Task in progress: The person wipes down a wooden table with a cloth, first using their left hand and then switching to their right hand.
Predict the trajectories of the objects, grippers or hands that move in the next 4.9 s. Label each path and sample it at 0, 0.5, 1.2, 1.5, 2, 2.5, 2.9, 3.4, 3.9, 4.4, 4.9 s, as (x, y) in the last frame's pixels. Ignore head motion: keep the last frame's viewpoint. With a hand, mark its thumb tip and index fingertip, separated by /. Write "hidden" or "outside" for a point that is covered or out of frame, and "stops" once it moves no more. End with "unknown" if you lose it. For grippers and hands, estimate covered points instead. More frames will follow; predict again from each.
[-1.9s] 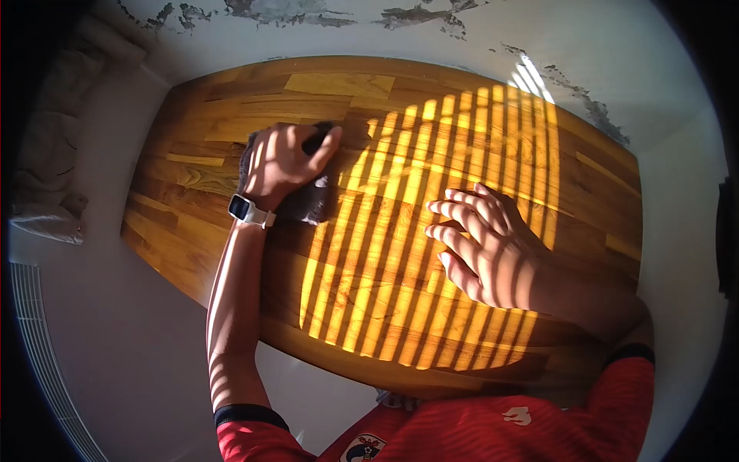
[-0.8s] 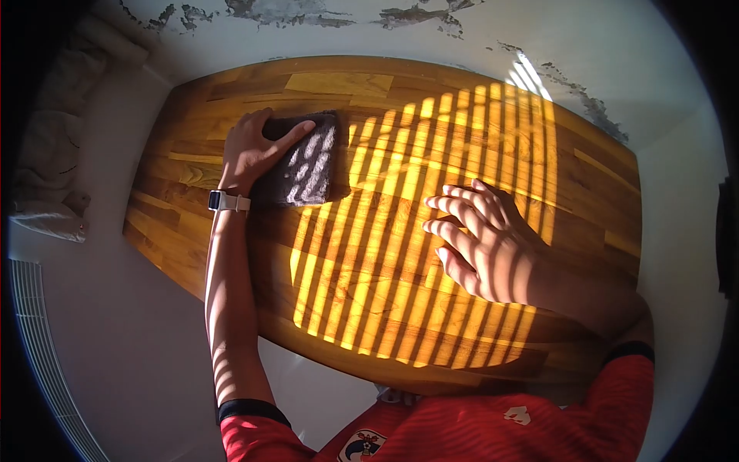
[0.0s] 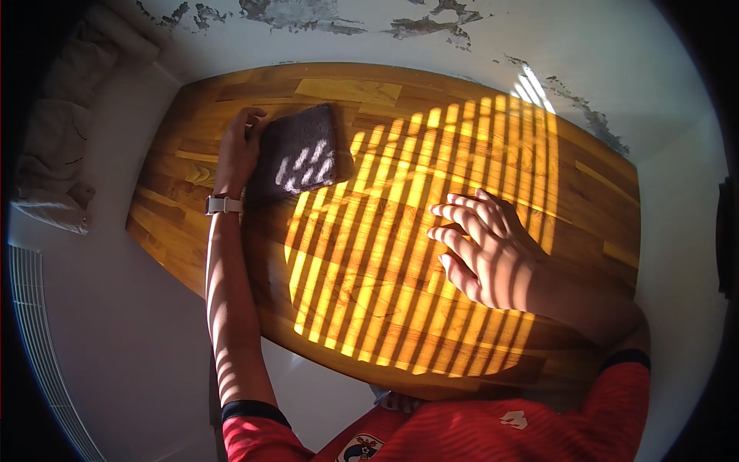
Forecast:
folded gray cloth: (291, 154) (296, 147) (318, 154) (351, 152) (364, 168) (375, 177) (384, 183) (367, 175) (303, 144) (340, 160) (323, 141)
left hand: (263, 121)/(261, 115) (339, 129)/(321, 100) (303, 124)/(289, 108) (341, 130)/(322, 107) (350, 138)/(334, 108) (335, 134)/(324, 115) (410, 185)/(405, 142) (418, 204)/(405, 137) (344, 144)/(303, 108) (399, 221)/(355, 118) (376, 186)/(333, 105)

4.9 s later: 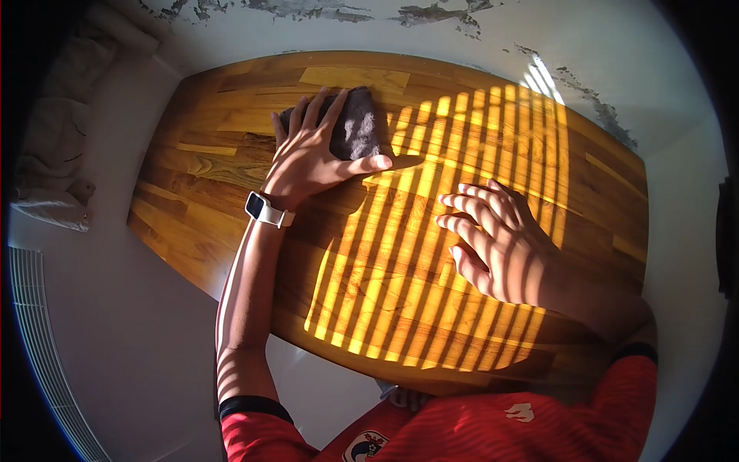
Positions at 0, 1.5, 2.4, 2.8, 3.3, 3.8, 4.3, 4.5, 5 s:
folded gray cloth: (330, 129) (305, 124) (312, 127) (329, 132) (297, 121) stops
left hand: (386, 175)/(340, 93) (355, 149)/(310, 92) (367, 156)/(313, 97) (384, 173)/(335, 96) (346, 130)/(302, 92) (341, 143)/(309, 90) (344, 128)/(348, 112) stops

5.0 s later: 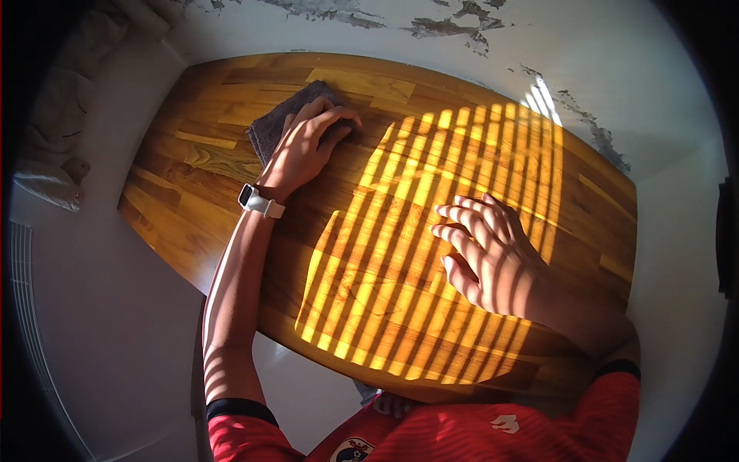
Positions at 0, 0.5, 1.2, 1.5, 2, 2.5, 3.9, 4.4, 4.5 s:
folded gray cloth: (300, 124) (296, 123) (310, 121) (324, 125) (309, 123) (254, 124) (267, 110) (299, 110) (305, 113)
left hand: (345, 131)/(352, 120) (334, 133)/(343, 121) (344, 139)/(316, 89) (362, 149)/(368, 100) (340, 136)/(355, 102) (289, 118)/(289, 87) (307, 102)/(306, 80) (341, 115)/(347, 86) (346, 121)/(354, 90)

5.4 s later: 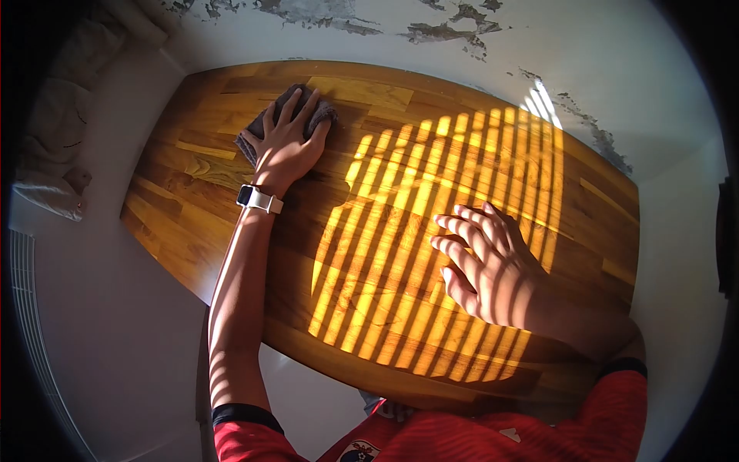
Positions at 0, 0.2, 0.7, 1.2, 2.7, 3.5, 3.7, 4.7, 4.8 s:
folded gray cloth: (285, 127) (353, 140) (338, 132) (306, 125) (381, 149) (321, 125) (394, 156) stops
left hand: (328, 125)/(317, 94) (396, 162)/(398, 115) (377, 149)/(381, 106) (344, 125)/(345, 96) (422, 171)/(435, 135) (359, 136)/(368, 110) (428, 188)/(446, 153) (418, 191)/(442, 154) (418, 190)/(442, 154)
right hand: (452, 270)/(440, 242) (450, 269)/(439, 242) (448, 270)/(438, 239) (446, 273)/(436, 241) (447, 275)/(437, 239) (447, 279)/(436, 240) (446, 277)/(435, 240) (545, 136)/(548, 91) (550, 131)/(554, 90)

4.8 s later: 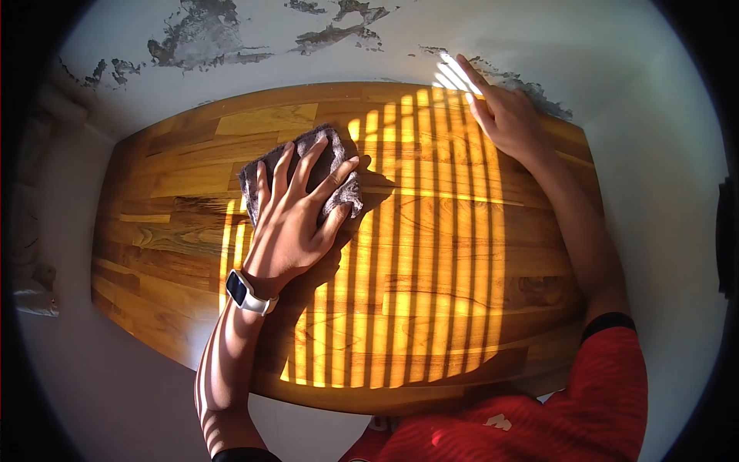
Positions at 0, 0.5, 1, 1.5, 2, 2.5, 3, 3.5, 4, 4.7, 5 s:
folded gray cloth: (300, 179) (299, 180) (298, 181) (299, 181) (298, 182) (295, 189) (297, 188) (297, 189) (247, 176) (242, 172) (242, 172)
right hand: (469, 100)/(461, 57) (471, 94)/(461, 58) (472, 97)/(461, 57) (475, 95)/(455, 59) (475, 93)/(455, 60) (472, 93)/(452, 58) (469, 95)/(451, 63) (471, 89)/(470, 83) (472, 94)/(467, 86) (474, 106)/(471, 99) (473, 115)/(466, 107)

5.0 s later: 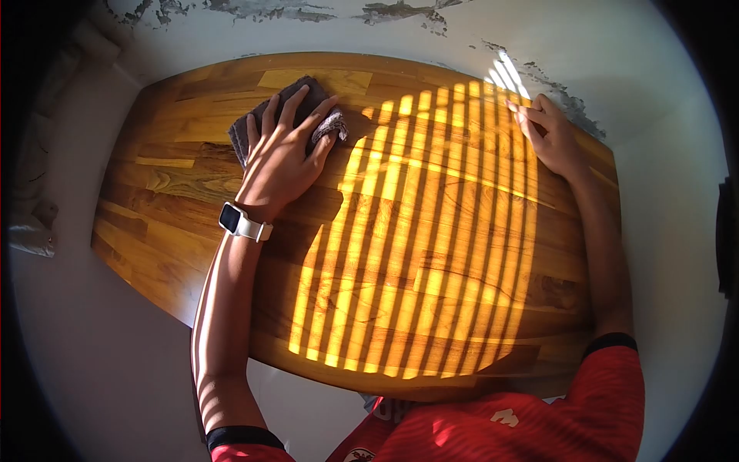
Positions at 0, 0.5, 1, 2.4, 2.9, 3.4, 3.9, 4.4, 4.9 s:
folded gray cloth: (288, 123) (288, 123) hidden (287, 124) (286, 125) (286, 124) (286, 124) (292, 129) (320, 133)
right hand: (520, 115)/(514, 107) (512, 103)/(513, 107) (515, 104)/(507, 92) (509, 100)/(507, 106) (505, 91)/(510, 107) (502, 93)/(503, 97) (492, 96)/(494, 94) (546, 141)/(547, 148) (554, 139)/(548, 140)

